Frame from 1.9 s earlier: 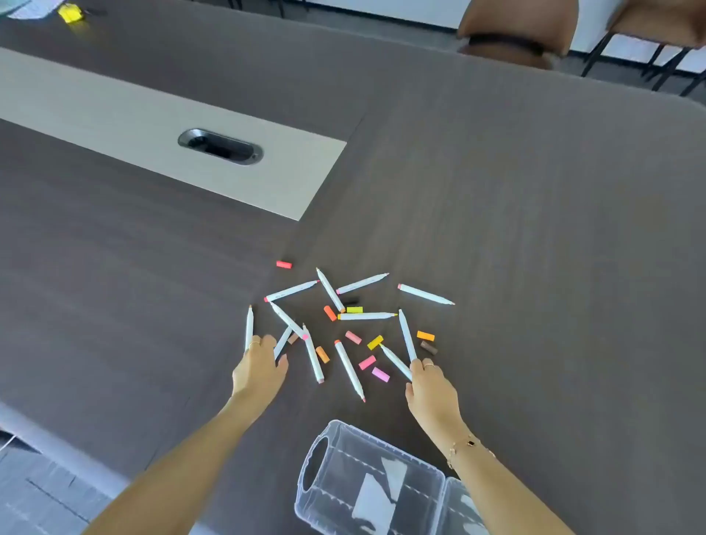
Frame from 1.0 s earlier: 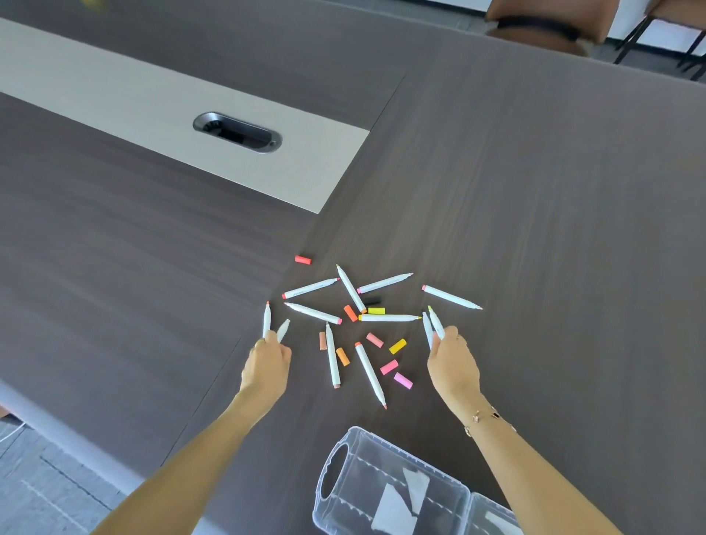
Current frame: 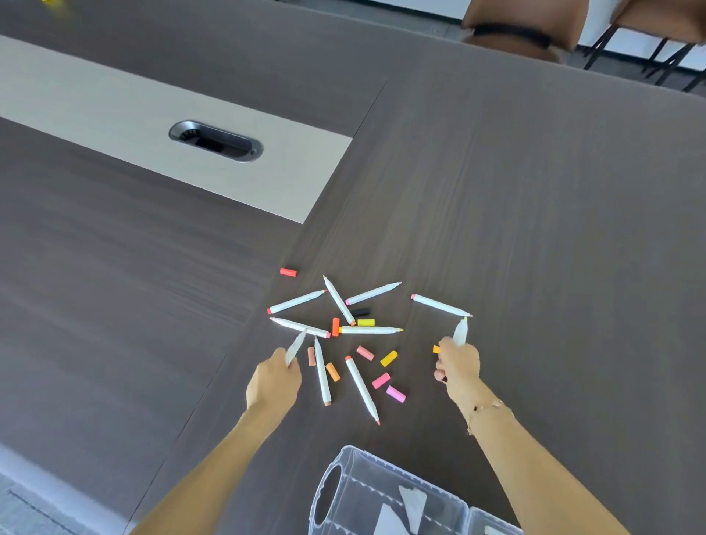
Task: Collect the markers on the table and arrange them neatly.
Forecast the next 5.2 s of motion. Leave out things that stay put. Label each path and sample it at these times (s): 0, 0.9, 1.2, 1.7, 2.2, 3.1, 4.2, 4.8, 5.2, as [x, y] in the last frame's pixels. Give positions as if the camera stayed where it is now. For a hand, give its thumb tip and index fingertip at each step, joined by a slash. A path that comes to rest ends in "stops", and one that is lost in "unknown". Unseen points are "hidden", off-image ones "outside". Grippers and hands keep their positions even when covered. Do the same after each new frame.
white marker with brown end: [322, 372] [328, 366] [323, 369] [284, 342] hidden hidden hidden hidden hidden
white marker with salmon end: [440, 306] [430, 308] [391, 335] hidden hidden hidden hidden hidden hidden
white marker with red-orange end: [363, 389] [363, 389] [363, 389] [363, 389] [360, 397] [381, 358] hidden hidden hidden
left hand: [284, 359]/[286, 369] [331, 362]/[322, 376] [324, 362]/[322, 375] [269, 355]/[269, 359] [278, 331]/[282, 346] [285, 324]/[279, 328] [293, 308]/[289, 300] [339, 290]/[331, 296] [338, 284]/[327, 290]
right hand: [445, 345]/[441, 349] [428, 298]/[423, 316] [395, 347]/[398, 340] [379, 379]/[363, 370] [381, 381]/[371, 372] [398, 353]/[398, 345] [376, 312]/[378, 321] [371, 281]/[378, 294] [372, 283]/[375, 289]

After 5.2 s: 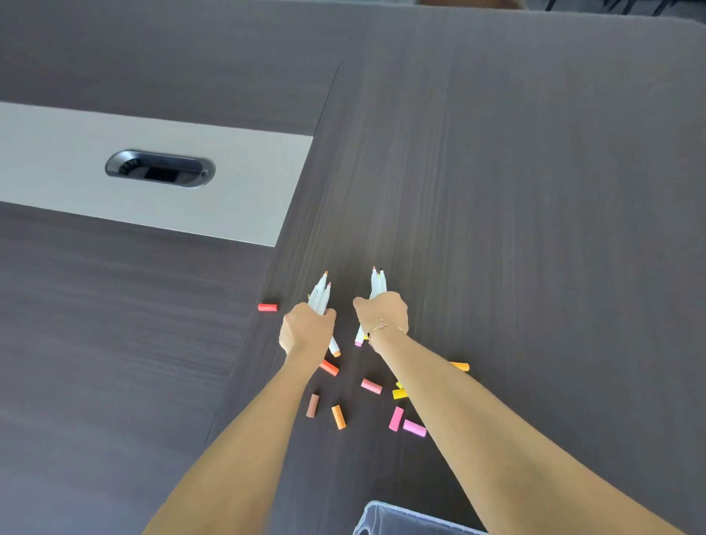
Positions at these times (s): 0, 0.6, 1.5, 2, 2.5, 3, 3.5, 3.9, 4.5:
white marker with magenta end: [366, 318] [469, 424] hidden hidden hidden hidden hidden hidden hidden
hot pink cap: [396, 418] [396, 418] [396, 418] [396, 418] [396, 418] [396, 418] [396, 418] [396, 418] [384, 409]
left hand: [325, 311]/[314, 320] [399, 365]/[393, 362] [470, 447]/[438, 442] [448, 437]/[408, 408] [435, 451]/[410, 439] [420, 442]/[410, 448] [413, 428]/[408, 440] [389, 419]/[379, 409] [391, 405]/[380, 377]
right hand: [363, 303]/[369, 309] [458, 396]/[478, 417] [473, 444]/[484, 448] [493, 452]/[511, 450] [503, 462]/[510, 469] [506, 460]/[518, 472] [504, 460]/[515, 473] [517, 448]/[522, 452] [466, 382]/[451, 355]

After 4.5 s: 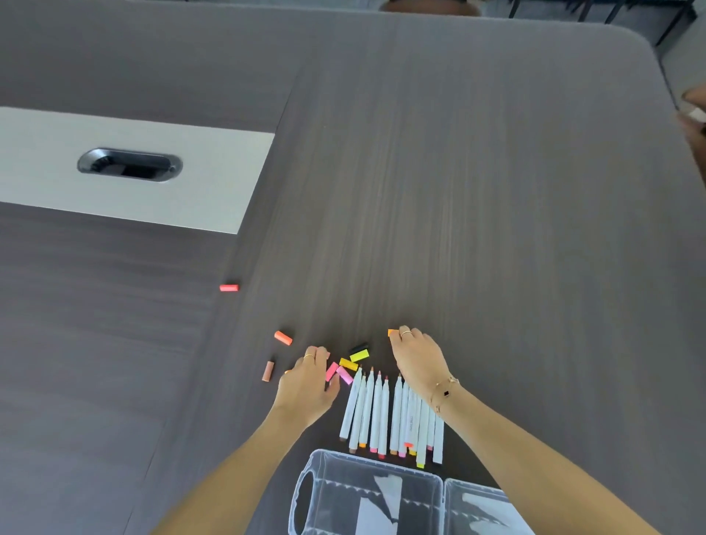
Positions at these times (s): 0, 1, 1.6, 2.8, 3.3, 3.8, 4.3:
neon yellow cap: [360, 355] [360, 355] hidden hidden hidden [338, 362] [332, 359]
left hand: [337, 368]/[329, 346] [243, 396]/[255, 362] [278, 367]/[269, 364] [232, 287]/[221, 277] [240, 285]/[230, 291] [228, 294]/[212, 295] [239, 322]/[239, 325]
right hand: [404, 346]/[392, 324] [382, 347]/[362, 328] [370, 338]/[360, 322] [348, 360]/[349, 356] [334, 343]/[334, 357] [349, 392]/[348, 360] [356, 374]/[341, 343]

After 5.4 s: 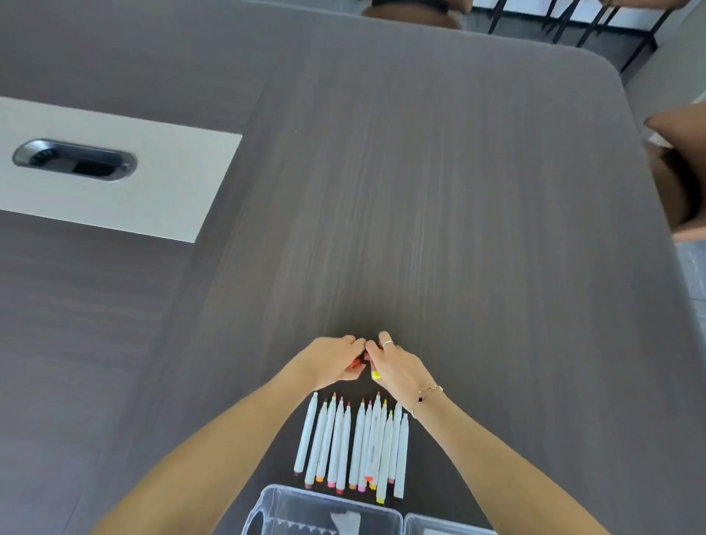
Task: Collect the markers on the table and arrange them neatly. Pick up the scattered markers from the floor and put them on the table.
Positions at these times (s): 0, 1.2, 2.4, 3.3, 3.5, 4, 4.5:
red-orange cap: [355, 364] hidden [408, 486] hidden hidden hidden hidden
neon yellow cap: [375, 375] [366, 364] [366, 364] hidden hidden hidden hidden
amber cap: hidden [382, 354] [471, 471] hidden hidden hidden hidden
left hand: [362, 359]/[357, 348] [346, 384]/[363, 358] outside outside outside outside outside
right hand: [382, 390]/[378, 355] [374, 396]/[372, 365] outside outside outside outside outside

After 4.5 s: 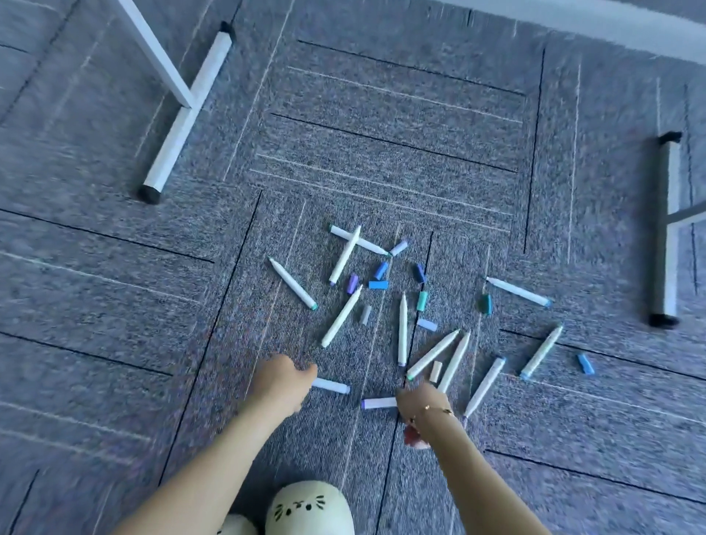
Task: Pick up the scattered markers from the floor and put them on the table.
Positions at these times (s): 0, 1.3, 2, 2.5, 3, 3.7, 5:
white marker with pale blue end: [324, 384] [323, 301] [294, 278] hidden hidden hidden hidden
white marker with purple end: [389, 403] [563, 349] hidden hidden hidden hidden hidden
white marker with blue end: [542, 352] [546, 345] [414, 307] hidden hidden hidden hidden
white marker with mint end: [292, 283] [292, 283] [292, 283] [266, 275] hidden hidden hidden
white marker with dark end: [403, 330] [403, 330] [403, 330] [403, 297] hidden hidden hidden
white marker with navy end: [345, 255] [345, 255] [345, 255] [345, 255] [350, 250] [319, 286] hidden
white marker with teal end: [361, 240] [361, 240] [361, 240] [361, 240] [361, 240] [361, 240] [424, 300]
white marker with green end: [432, 354] [432, 354] [432, 354] [432, 354] [432, 354] [445, 335] hidden
white marker with gray end: [455, 361] [455, 361] [455, 361] [455, 361] [455, 361] [464, 339] hidden
left hand: [314, 363]/[303, 387] [334, 305]/[336, 311] [299, 283]/[292, 277] [277, 279]/[269, 293] [351, 231]/[330, 228] [339, 259]/[318, 277] [419, 307]/[419, 290]
right hand: [399, 390]/[406, 407] [532, 353]/[560, 365] [414, 311]/[419, 310] [393, 299]/[403, 302] [466, 276]/[474, 281] [429, 345]/[439, 346] [503, 286]/[518, 267]

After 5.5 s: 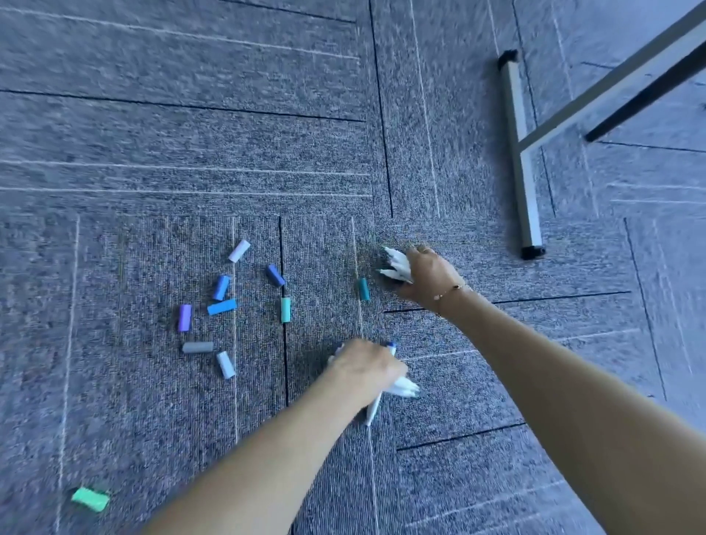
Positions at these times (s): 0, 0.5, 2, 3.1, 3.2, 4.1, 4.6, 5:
white marker with dark blue end: [379, 388] [339, 336] hidden hidden hidden hidden hidden hidden

